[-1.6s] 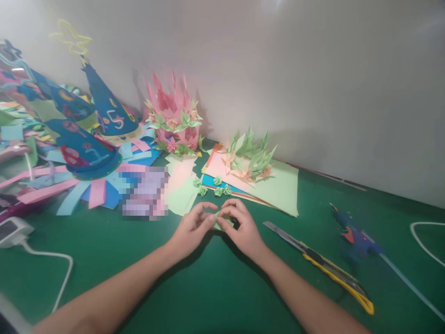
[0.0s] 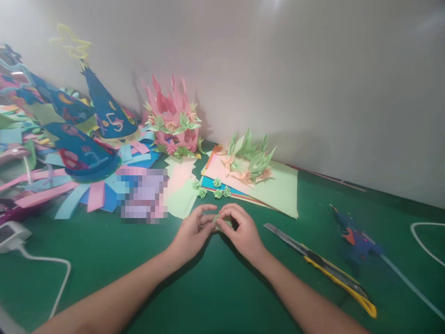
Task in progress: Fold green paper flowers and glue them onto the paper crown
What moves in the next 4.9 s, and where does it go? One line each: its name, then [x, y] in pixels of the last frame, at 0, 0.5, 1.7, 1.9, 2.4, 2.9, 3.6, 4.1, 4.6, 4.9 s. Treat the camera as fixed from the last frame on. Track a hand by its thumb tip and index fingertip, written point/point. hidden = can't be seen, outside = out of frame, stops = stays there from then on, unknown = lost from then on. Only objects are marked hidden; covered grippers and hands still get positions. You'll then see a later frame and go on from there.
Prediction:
light green folded paper: [217, 223] [223, 225] [219, 223] [219, 219] [215, 215] stops
left hand: [218, 222]/[216, 209] [219, 225]/[215, 210] [214, 216]/[214, 214] [222, 224]/[217, 227] [216, 215]/[219, 224] [215, 212]/[214, 226] [215, 212]/[214, 225] [219, 216]/[213, 226] [220, 217]/[216, 225] [221, 216]/[218, 226]

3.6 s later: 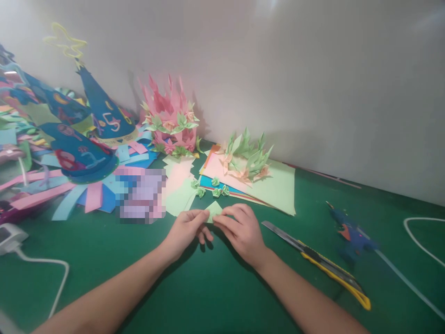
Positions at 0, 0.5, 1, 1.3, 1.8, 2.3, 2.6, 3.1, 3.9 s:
left hand: [213, 210]/[213, 224] [217, 215]/[212, 225] [219, 215]/[214, 223] [220, 215]/[217, 225] [220, 220]/[217, 226] [219, 219]/[213, 221] stops
right hand: [219, 223]/[212, 221] [219, 218]/[216, 222] [218, 219]/[217, 224] [219, 219]/[219, 224] [220, 220]/[220, 224] [218, 218]/[222, 219] [218, 217]/[221, 222] [219, 221]/[219, 222] [216, 224]/[215, 221]

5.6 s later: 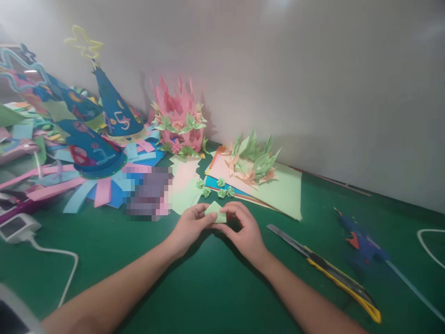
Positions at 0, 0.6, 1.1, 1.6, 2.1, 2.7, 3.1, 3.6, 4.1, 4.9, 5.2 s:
left hand: [219, 213]/[219, 213] [214, 205]/[208, 205] [216, 206]/[210, 205] [217, 207]/[214, 206] [220, 213]/[218, 207] [219, 209]/[217, 208] [218, 208]/[217, 209] [218, 208]/[217, 208] [217, 208]/[217, 211] [217, 210]/[216, 211] [217, 209]/[215, 207]
right hand: [219, 222]/[221, 214] [216, 217]/[215, 207] [219, 217]/[221, 212] [222, 211]/[221, 213] [223, 211]/[223, 214] [220, 213]/[219, 214] [220, 214]/[217, 215] [221, 212]/[225, 216] [221, 211]/[225, 214] [220, 210]/[225, 213] [220, 211]/[224, 211]

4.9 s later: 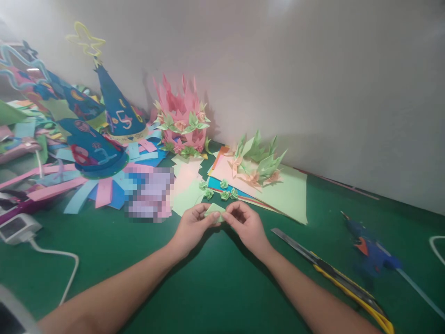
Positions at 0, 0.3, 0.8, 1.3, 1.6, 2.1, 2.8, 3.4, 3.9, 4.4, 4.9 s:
light green folded paper: [215, 213] [215, 212] [215, 213] [215, 213] [221, 209] [221, 217] [221, 219] [217, 219] [220, 221] [221, 216] [221, 214]
left hand: [221, 213]/[219, 213] [221, 212]/[218, 209] [222, 212]/[218, 211] [220, 215]/[217, 203] [216, 208]/[214, 207] [216, 211]/[216, 214] [217, 217]/[215, 217] [218, 217]/[212, 214] [220, 220]/[211, 210] [216, 210]/[213, 207] [219, 222]/[218, 211]
right hand: [224, 213]/[229, 216] [223, 214]/[228, 214] [224, 215]/[226, 212] [222, 217]/[228, 219] [226, 212]/[229, 213] [224, 217]/[230, 208] [222, 218]/[224, 215] [220, 221]/[222, 218] [223, 219]/[228, 220] [227, 212]/[225, 215] [223, 218]/[218, 210]

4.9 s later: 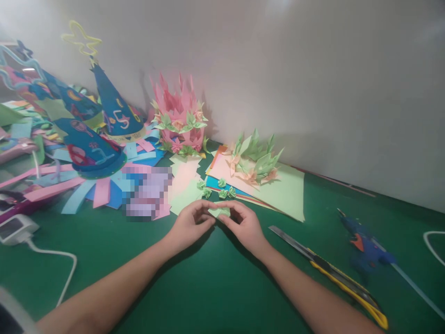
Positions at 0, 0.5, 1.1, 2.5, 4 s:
right hand: [221, 216]/[216, 208] [220, 216]/[219, 214] [221, 216]/[223, 216] [222, 214]/[229, 205] [220, 217]/[223, 220]

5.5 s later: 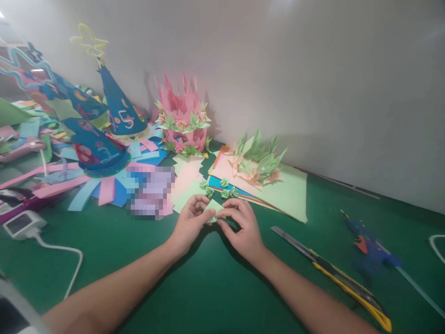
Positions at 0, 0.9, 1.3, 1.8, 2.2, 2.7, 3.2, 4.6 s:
left hand: [215, 210]/[208, 203] [216, 211]/[207, 206] [219, 212]/[212, 206] [221, 212]/[213, 207] [223, 216]/[215, 209] [220, 217]/[213, 207] [221, 217]/[212, 206] [223, 224]/[221, 211]
right hand: [221, 219]/[217, 218] [219, 220]/[218, 220] [222, 217]/[222, 219] [224, 215]/[225, 220] [225, 216]/[225, 219] [223, 215]/[225, 205] [225, 214]/[229, 212] [219, 223]/[225, 215]

